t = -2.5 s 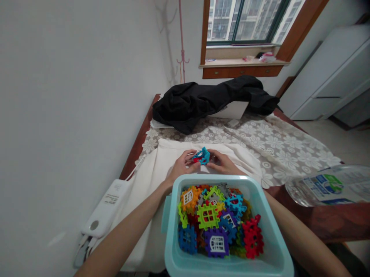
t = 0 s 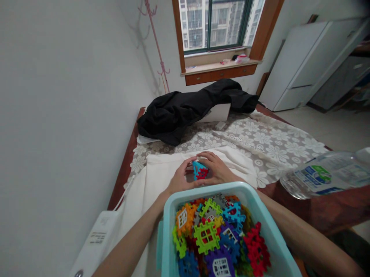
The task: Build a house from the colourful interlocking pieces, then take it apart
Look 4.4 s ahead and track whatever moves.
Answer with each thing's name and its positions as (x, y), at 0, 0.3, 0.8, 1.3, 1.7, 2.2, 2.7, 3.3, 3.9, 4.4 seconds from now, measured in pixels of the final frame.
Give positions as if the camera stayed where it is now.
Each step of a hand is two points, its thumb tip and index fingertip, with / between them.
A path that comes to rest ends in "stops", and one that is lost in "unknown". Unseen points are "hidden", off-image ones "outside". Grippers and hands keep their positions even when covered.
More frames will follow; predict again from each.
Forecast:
red window tile joined with blue triangles: (200, 171) (197, 167) (200, 164) (198, 162) (195, 169) stops
turquoise square tile: hidden (195, 163) hidden hidden hidden (199, 178) stops
left hand: (203, 181)/(197, 159) (199, 173)/(193, 159) (201, 179)/(196, 159) (194, 170)/(192, 158) (194, 175)/(197, 164) (194, 173)/(190, 176) (192, 172)/(189, 174) (190, 170)/(188, 174) (192, 171)/(189, 175) (193, 173)/(190, 174)
right hand: (198, 182)/(195, 162) (199, 180)/(196, 159) (203, 171)/(202, 155) (202, 167)/(202, 165) (202, 172)/(205, 170) (201, 172)/(206, 174) (203, 172)/(208, 174) (201, 167)/(201, 167) (200, 169)/(205, 173) (201, 168)/(204, 171)

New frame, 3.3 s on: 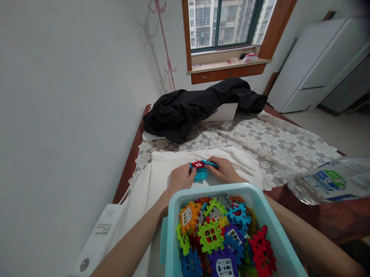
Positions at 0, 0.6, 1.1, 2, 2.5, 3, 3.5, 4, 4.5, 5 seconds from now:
left hand: (194, 168)/(192, 172) (196, 169)/(192, 173) (197, 172)/(194, 172) (197, 170)/(194, 172) (196, 169)/(195, 171) (197, 168)/(197, 170) (196, 165)/(197, 164) (197, 167)/(198, 166) (198, 168)/(199, 168) (197, 166)/(197, 164)

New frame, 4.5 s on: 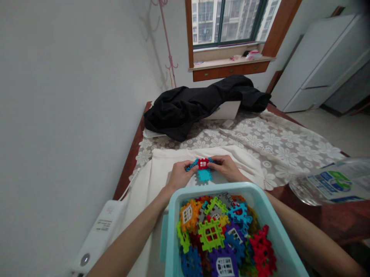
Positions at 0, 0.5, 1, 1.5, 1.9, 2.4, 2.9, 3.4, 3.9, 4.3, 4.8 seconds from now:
red window tile joined with blue triangles: (203, 164) (202, 161) (192, 151) (192, 161) (190, 162) (191, 163) (197, 151) (212, 138) (208, 143) (205, 146) (202, 144)
turquoise square tile: (204, 176) (203, 172) (198, 160) (202, 163) (202, 163) (202, 164) (209, 154) (212, 151) (206, 155) (203, 158) (202, 157)
left hand: (199, 166)/(199, 167) (198, 164)/(197, 162) (191, 158)/(188, 156) (197, 163)/(194, 159) (197, 162)/(194, 158) (198, 164)/(195, 161) (189, 155)/(190, 156) (187, 154)/(186, 153) (201, 166)/(199, 161) (201, 165)/(202, 165) (198, 163)/(200, 164)
right hand: (207, 165)/(205, 165) (207, 162)/(205, 157) (205, 166)/(208, 167) (207, 162)/(210, 168) (208, 161)/(209, 167) (206, 163)/(208, 168) (212, 154)/(214, 160) (211, 156)/(211, 157) (209, 162)/(205, 165) (206, 166)/(204, 170) (207, 164)/(204, 165)

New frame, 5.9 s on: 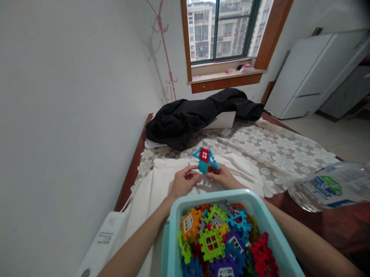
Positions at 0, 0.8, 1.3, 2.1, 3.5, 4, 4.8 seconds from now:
red window tile joined with blue triangles: (205, 155) (201, 157) (200, 160) (199, 161) (195, 155) stops
turquoise square tile: (203, 167) (201, 168) (201, 168) (201, 169) (198, 185) stops
left hand: (201, 175)/(199, 168) (199, 170)/(202, 177) (199, 171)/(200, 173) (201, 173)/(196, 165) (200, 181)/(202, 175) (198, 174)/(192, 160) (197, 171)/(194, 161)
right hand: (205, 176)/(204, 172) (205, 172)/(205, 171) (205, 172)/(206, 173) (206, 172)/(203, 166) (210, 169)/(206, 165) (205, 173)/(203, 157) (203, 172)/(200, 159)

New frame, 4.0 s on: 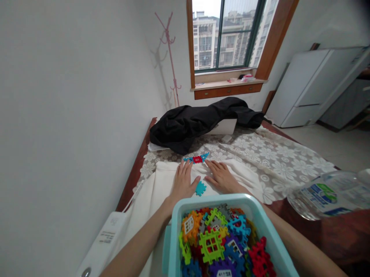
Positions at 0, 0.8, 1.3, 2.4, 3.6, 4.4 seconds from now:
red window tile joined with blue triangles: (197, 159) (197, 159) (201, 163) (200, 170) (196, 180) (192, 180)
turquoise square tile: (200, 189) (200, 189) (200, 189) (198, 188) (208, 178) (206, 180)
left hand: (199, 178)/(194, 164) (198, 176)/(196, 165) (195, 168)/(196, 164) (195, 171)/(197, 162) (199, 175)/(198, 171) (198, 173)/(197, 171)
right hand: (205, 177)/(204, 162) (204, 177)/(201, 164) (211, 166)/(211, 154) (203, 187)/(199, 177) (206, 186)/(205, 174) (206, 190)/(203, 178)

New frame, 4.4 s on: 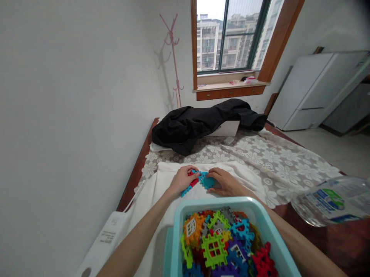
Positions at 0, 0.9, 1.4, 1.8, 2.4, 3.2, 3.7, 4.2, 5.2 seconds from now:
red window tile joined with blue triangles: (194, 181) (192, 181) (192, 182) (192, 182) (192, 183) (199, 177) (199, 177) (199, 178) (202, 179)
turquoise square tile: (208, 181) (205, 179) (205, 180) (204, 180) (205, 181) (211, 185) (211, 186) (211, 186) (213, 188)
left hand: (200, 174)/(199, 172) (200, 173)/(199, 170) (201, 176)/(201, 172) (202, 177)/(200, 173) (203, 178)/(201, 174) (195, 167)/(195, 165) (189, 169)/(195, 167) (194, 177)/(201, 170) (204, 185)/(201, 173)
right hand: (209, 192)/(205, 179) (209, 187)/(205, 177) (208, 188)/(203, 177) (208, 188)/(203, 178) (207, 188)/(202, 180) (212, 186)/(214, 179) (227, 184)/(225, 189) (241, 243)/(233, 233) (244, 222)/(216, 213)

